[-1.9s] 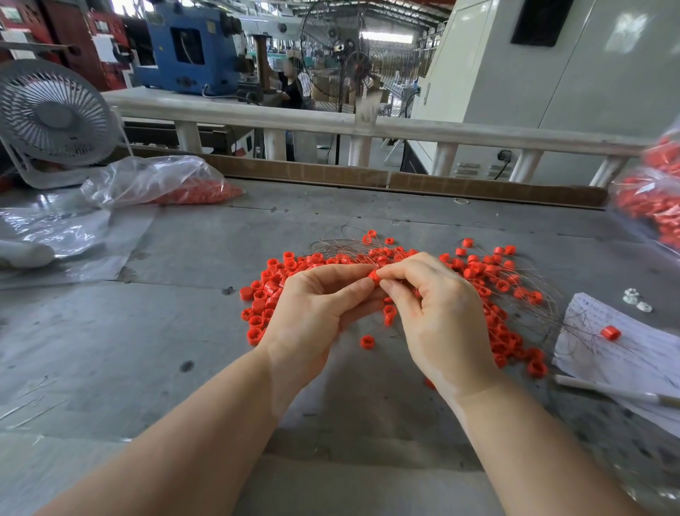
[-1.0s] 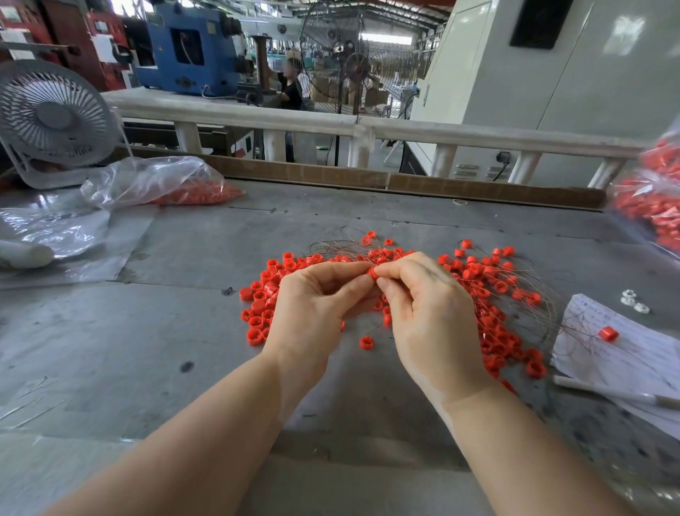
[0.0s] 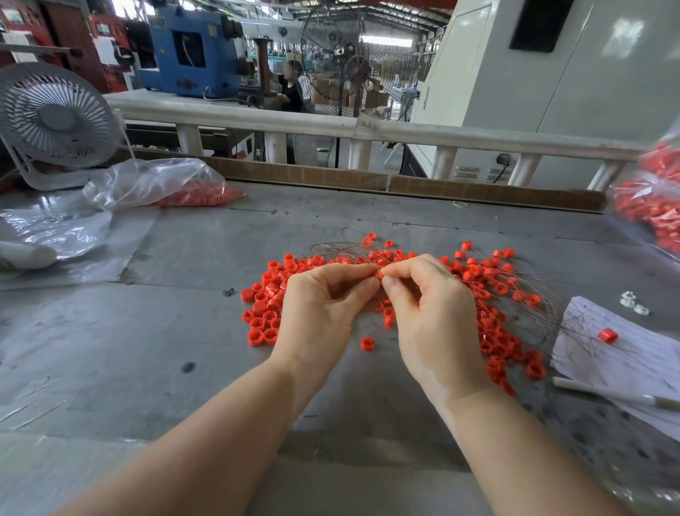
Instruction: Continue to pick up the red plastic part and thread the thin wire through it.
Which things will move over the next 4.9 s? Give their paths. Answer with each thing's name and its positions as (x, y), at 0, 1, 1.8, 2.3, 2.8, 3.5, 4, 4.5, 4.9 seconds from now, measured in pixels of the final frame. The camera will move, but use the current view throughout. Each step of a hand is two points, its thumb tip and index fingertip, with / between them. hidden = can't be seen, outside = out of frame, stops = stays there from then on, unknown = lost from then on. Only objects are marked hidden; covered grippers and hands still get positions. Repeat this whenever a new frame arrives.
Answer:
left hand: (379, 281)/(388, 267) (380, 286)/(392, 273) (378, 282)/(376, 279) (374, 278)/(387, 269) (377, 280)/(384, 269) (382, 283)/(381, 273) (375, 279)/(380, 270) (390, 298)/(390, 285) (378, 282)/(390, 278)
right hand: (387, 274)/(380, 275) (390, 289)/(390, 283) (380, 282)/(378, 286) (378, 276)/(374, 270) (377, 276)/(381, 272) (378, 279)/(377, 275) (381, 278)/(378, 275) (385, 282)/(375, 282) (387, 279)/(377, 275)

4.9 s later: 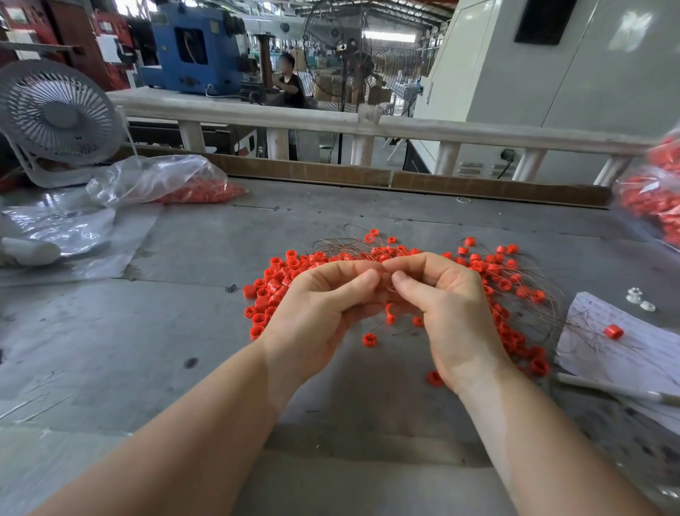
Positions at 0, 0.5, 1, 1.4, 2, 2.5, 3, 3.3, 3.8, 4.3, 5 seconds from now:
small red plastic cap: (379, 280) (378, 274) (387, 275) (382, 267) (383, 256) (386, 268) (383, 270) (381, 272) (380, 272) (383, 270) (394, 288)
thin wire strand: (387, 271) (390, 221) (389, 216) (397, 258) (416, 215) (434, 225) (409, 247) (394, 260) (395, 258) hidden hidden
left hand: (380, 277)/(392, 274) (372, 261)/(400, 277) (399, 291)/(399, 265) (389, 276)/(393, 268) (390, 280)/(398, 266) (386, 280)/(391, 256) (391, 290)/(393, 264) (386, 287)/(387, 260) (384, 290)/(386, 263) (388, 287)/(389, 263) (411, 304)/(401, 286)
right hand: (389, 275)/(379, 270) (383, 266)/(378, 268) (394, 263)/(386, 274) (389, 265)/(386, 277) (392, 261)/(397, 267) (396, 256)/(396, 267) (383, 271)/(378, 280) (390, 252)/(373, 274) (399, 249)/(373, 268) (385, 252)/(373, 276) (390, 263)/(407, 301)

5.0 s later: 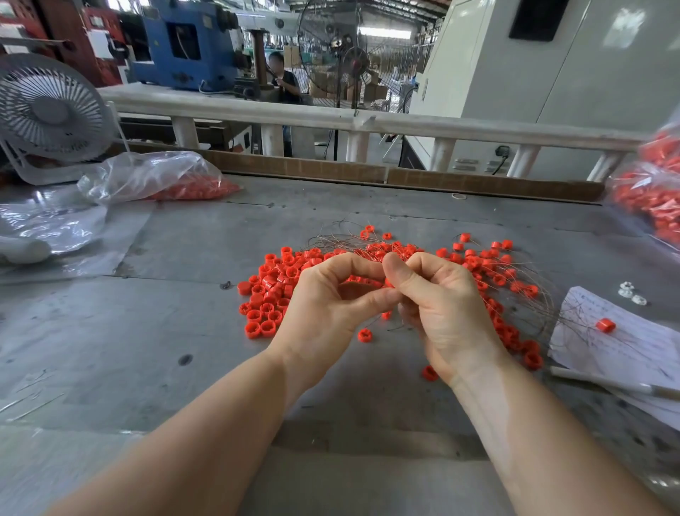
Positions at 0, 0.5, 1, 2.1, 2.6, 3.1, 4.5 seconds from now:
small red plastic cap: (389, 283) (383, 272) (378, 263) hidden hidden (376, 278) (372, 265)
thin wire strand: hidden hidden (391, 255) (452, 297) hidden hidden (386, 259)
left hand: (406, 298)/(395, 281) (409, 295)/(396, 279) (376, 272)/(389, 256) (381, 270)/(392, 274) (381, 270)/(396, 274) (371, 265)/(399, 258) (366, 262)/(389, 256)
right hand: (385, 258)/(402, 296) (385, 254)/(403, 292) (387, 248)/(377, 272) (368, 268)/(356, 273) (366, 262)/(357, 273) (382, 243)/(364, 262) (392, 252)/(400, 274)

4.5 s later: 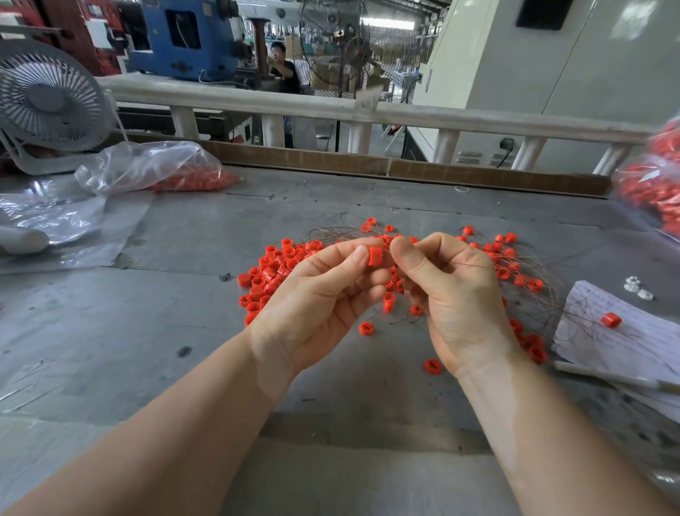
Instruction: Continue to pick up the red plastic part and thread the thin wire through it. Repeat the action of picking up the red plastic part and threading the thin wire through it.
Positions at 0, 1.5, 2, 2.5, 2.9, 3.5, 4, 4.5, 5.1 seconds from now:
small red plastic cap: (375, 256) hidden hidden (446, 191) hidden hidden hidden hidden hidden
thin wire strand: (389, 250) (387, 260) (389, 261) (480, 233) hidden hidden hidden hidden hidden
thin wire strand: hidden hidden hidden hidden hidden hidden hidden (379, 282) (404, 250)
left hand: (369, 254)/(393, 247) (360, 259)/(370, 255) (350, 256)/(361, 251) (342, 249)/(352, 247) (342, 263)/(351, 256) (345, 275)/(344, 267) (347, 281)/(351, 271) (355, 280)/(351, 265) (353, 282)/(348, 275)
right hand: (395, 243)/(403, 265) (393, 257)/(388, 264) (397, 259)/(394, 269) (487, 235)/(475, 243) (520, 275)/(498, 282) (395, 284)/(386, 276) (383, 287)/(372, 285) (382, 287)/(378, 280) (394, 250)/(405, 254)

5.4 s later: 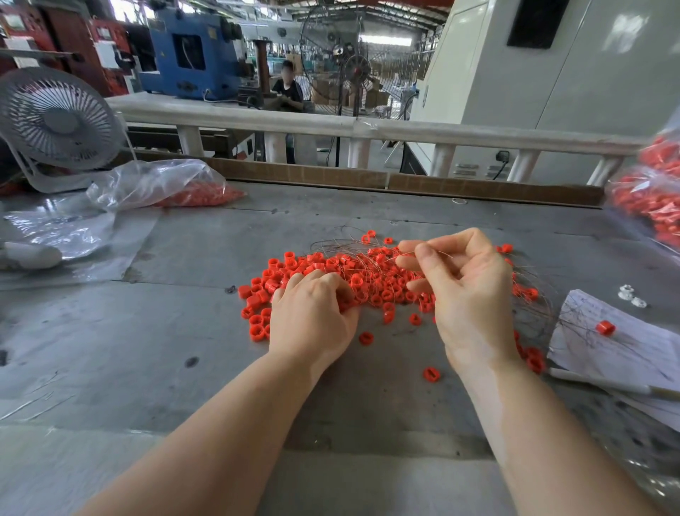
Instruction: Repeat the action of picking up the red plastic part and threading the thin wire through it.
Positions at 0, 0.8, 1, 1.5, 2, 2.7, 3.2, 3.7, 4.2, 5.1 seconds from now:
small red plastic cap: hidden (359, 265) (354, 268) (368, 266) stops
thin wire strand: (427, 253) (390, 257) (385, 267) (381, 271) (382, 269) (385, 265) stops
left hand: (355, 294)/(350, 286) (358, 268)/(366, 254) (363, 274)/(361, 260) (364, 271)/(371, 265) (360, 267)/(378, 259) (366, 276)/(382, 259) (367, 277)/(381, 258) (368, 274)/(382, 257) (366, 277)/(381, 257) (370, 282)/(382, 257)
right hand: (418, 244)/(430, 246) (398, 258)/(386, 247) (385, 268)/(380, 256) (387, 271)/(380, 270) (387, 269)/(381, 270) (394, 264)/(385, 264) stops

